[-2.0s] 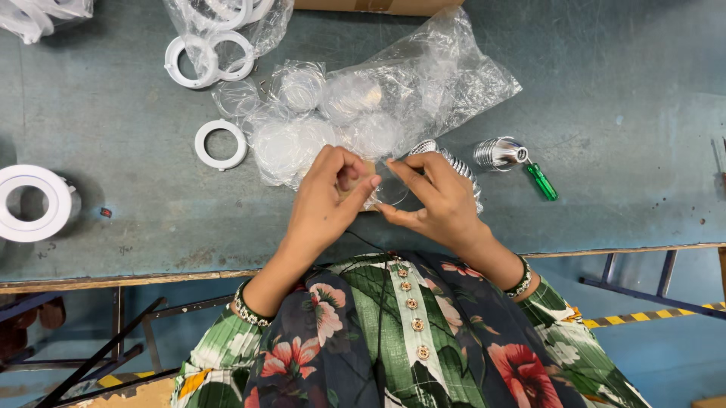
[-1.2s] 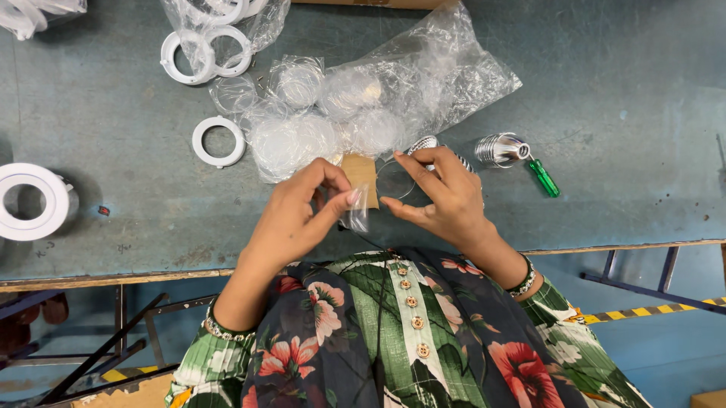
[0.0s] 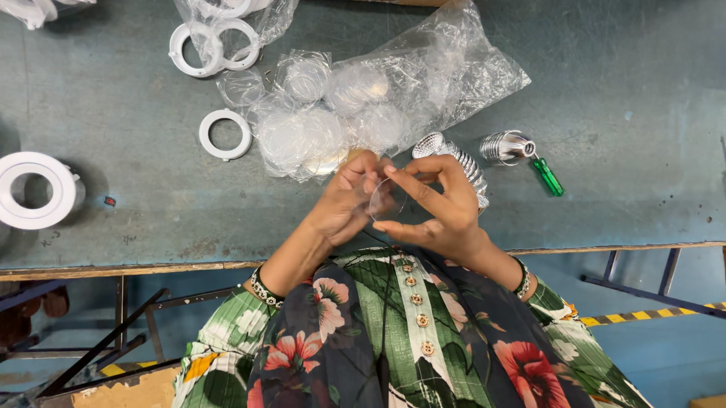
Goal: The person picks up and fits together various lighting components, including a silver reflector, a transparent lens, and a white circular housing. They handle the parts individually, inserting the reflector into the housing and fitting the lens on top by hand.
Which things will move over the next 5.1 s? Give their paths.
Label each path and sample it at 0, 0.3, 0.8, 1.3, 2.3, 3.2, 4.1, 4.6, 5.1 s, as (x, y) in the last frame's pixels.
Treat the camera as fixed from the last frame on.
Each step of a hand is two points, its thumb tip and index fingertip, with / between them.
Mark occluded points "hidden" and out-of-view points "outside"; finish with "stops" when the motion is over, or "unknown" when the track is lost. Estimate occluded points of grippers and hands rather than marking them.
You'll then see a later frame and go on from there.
clear round lens: (387, 201) (387, 204) (388, 213) (390, 213) (396, 213) (395, 216) (391, 205) (395, 209) (398, 209)
thin clear protective film: (369, 195) (375, 198) (375, 216) (366, 212) (385, 212) (382, 183) (379, 207) (376, 210) (383, 213)
left hand: (371, 182)/(369, 182) (385, 190)/(376, 183) (385, 204)/(403, 181) (357, 188)/(376, 192) (384, 197)/(405, 184) (389, 176)/(383, 174) (385, 193)/(425, 191) (390, 183)/(414, 188) (401, 184)/(435, 193)
right hand: (379, 224)/(392, 170) (378, 228)/(393, 173) (378, 237)/(390, 181) (379, 238)/(393, 179) (385, 238)/(400, 180) (383, 238)/(397, 185) (379, 228)/(396, 174) (380, 231)/(399, 180) (381, 230)/(402, 177)

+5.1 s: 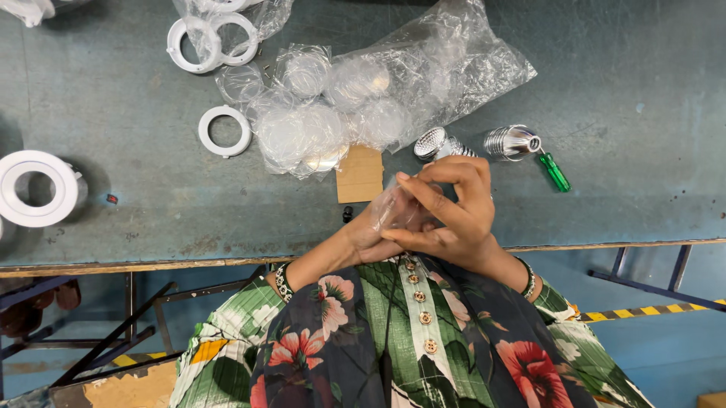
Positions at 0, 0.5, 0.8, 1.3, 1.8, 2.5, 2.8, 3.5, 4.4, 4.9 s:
clear round lens: (399, 206) (401, 206) (398, 206) (401, 178) (460, 169) (486, 174) (486, 176) (477, 187) (447, 192) (450, 191)
thin clear protective film: (385, 210) (389, 207) (388, 205) (359, 170) (373, 134) (364, 80) hidden hidden hidden hidden
left hand: (403, 181)/(437, 190) (405, 195)/(435, 186) (395, 183)/(418, 184) (370, 156)/(369, 160) (358, 134)/(368, 127) (349, 100)/(364, 84) (340, 118)/(362, 103) (393, 116)/(402, 102) (445, 222)/(434, 171) (440, 226)/(421, 195)
right hand: (382, 227)/(403, 175) (383, 227)/(405, 174) (381, 228)/(402, 176) (389, 199)/(406, 149) (492, 168)/(444, 135) (528, 155)/(472, 151) (527, 171)/(477, 152) (515, 182)/(461, 165) (476, 208)/(439, 161) (480, 205)/(438, 162)

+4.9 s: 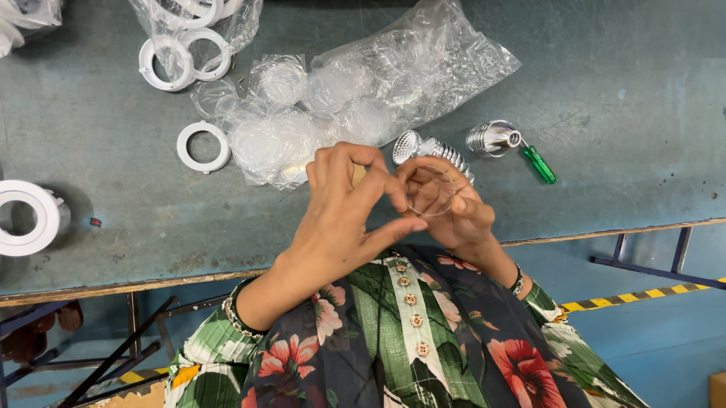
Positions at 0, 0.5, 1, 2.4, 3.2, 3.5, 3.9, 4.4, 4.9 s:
clear round lens: (430, 192) (435, 187) (443, 179) (447, 169) (440, 187) (447, 194) (449, 196) (435, 188) (403, 191)
left hand: (420, 228)/(398, 198) (415, 228)/(419, 179) (411, 250)/(394, 235) (407, 236)/(408, 215) (376, 200)/(398, 202) (354, 172)/(421, 194) (380, 202)/(432, 211) (405, 226)/(391, 183) (403, 218)/(412, 167)
right hand: (460, 203)/(416, 162) (468, 190)/(420, 158) (481, 184)/(431, 152) (486, 172)/(437, 145) (470, 203)/(440, 155) (477, 213)/(449, 169) (481, 212)/(449, 174) (467, 198)/(428, 154) (428, 205)/(422, 152)

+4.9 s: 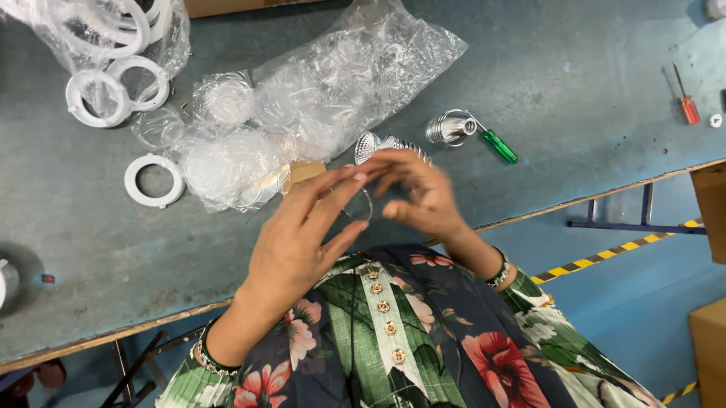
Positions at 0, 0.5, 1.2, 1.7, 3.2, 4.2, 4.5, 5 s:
clear round lens: (356, 202) (337, 199) (355, 204) (348, 199) (347, 201) (344, 195) (341, 187) (338, 194)
silver reflector cup: (458, 127) (459, 125) (414, 199) (351, 199) (347, 202) (344, 196) (342, 188) (339, 194)
left hand: (362, 228)/(359, 177) (348, 224)/(335, 174) (361, 235)/(347, 177) (350, 229)/(341, 183) (325, 208)/(326, 183) (338, 208)/(328, 177) (335, 204)/(324, 173) (325, 197)/(324, 175)
right hand: (386, 210)/(375, 157) (447, 139)/(466, 108) (416, 227)/(415, 183) (376, 207)/(360, 172) (360, 196)/(341, 173) (350, 194)/(335, 170) (346, 200)/(337, 163) (342, 204)/(332, 171)

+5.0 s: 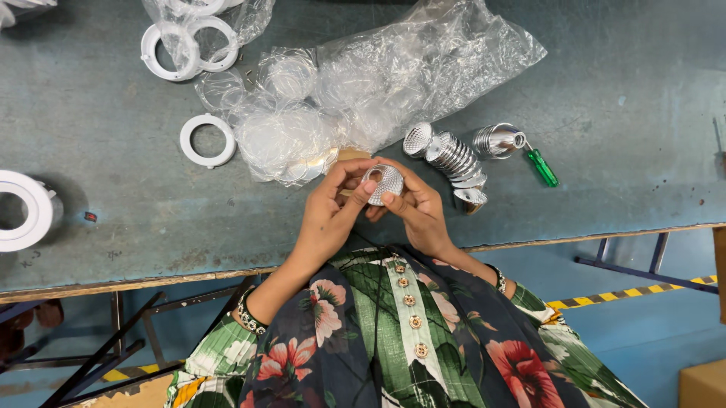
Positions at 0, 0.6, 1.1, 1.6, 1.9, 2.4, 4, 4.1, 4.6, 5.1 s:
clear round lens: (383, 185) (392, 191) (396, 192) (375, 180) (380, 179) (382, 184) hidden outside hidden hidden
silver reflector cup: (383, 185) (392, 192) (396, 193) (375, 180) (380, 179) (382, 184) hidden outside hidden hidden
left hand: (371, 185)/(373, 164) (381, 190)/(381, 172) (385, 189)/(382, 173) (360, 173)/(365, 159) (364, 173)/(368, 159) (389, 201)/(383, 158) outside outside (375, 123)/(377, 92) (380, 126)/(377, 95)
right hand: (385, 195)/(379, 161) (399, 183)/(383, 167) (393, 177)/(380, 170) (391, 184)/(376, 158) (392, 181)/(379, 157) (396, 189)/(380, 167) (572, 159)/(566, 151) (562, 153)/(554, 145) (513, 145)/(508, 140) (519, 153)/(513, 148)

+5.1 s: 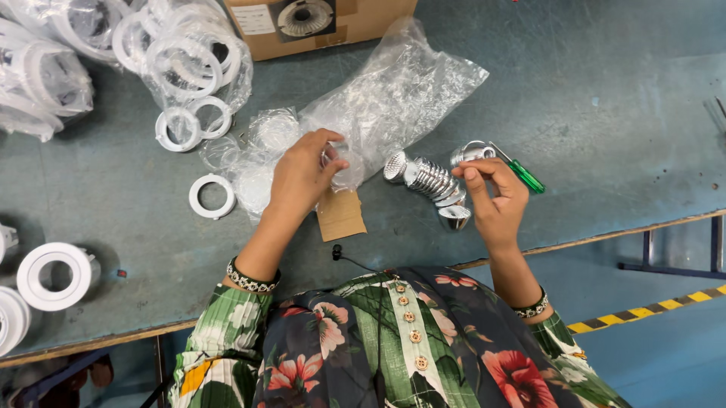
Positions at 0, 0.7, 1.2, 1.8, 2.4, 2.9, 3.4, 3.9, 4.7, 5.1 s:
clear round lens: (335, 155) (362, 210) (366, 211) (366, 211) (371, 212) (363, 209) (369, 195) (377, 192) (355, 203) (358, 215)
thin clear protective film: hidden hidden hidden hidden hidden hidden (349, 204) (338, 203) (338, 219) (344, 224)
left hand: (344, 167)/(337, 141) (349, 211)/(352, 203) (348, 216)/(357, 212) (346, 213)/(355, 217) (358, 210)/(354, 207) (358, 211)/(348, 202) (339, 208)/(340, 205) (318, 205)/(328, 199) (351, 222)/(349, 209) (354, 226)/(353, 221)
right hand: (467, 169)/(463, 166) (375, 204)/(369, 199) (381, 206)/(376, 203) (378, 205)/(372, 203) (387, 207)/(377, 198) (372, 215)/(368, 202) (389, 192)/(382, 195) (394, 188)/(387, 192) (365, 217)/(364, 182) (363, 227)/(352, 197)

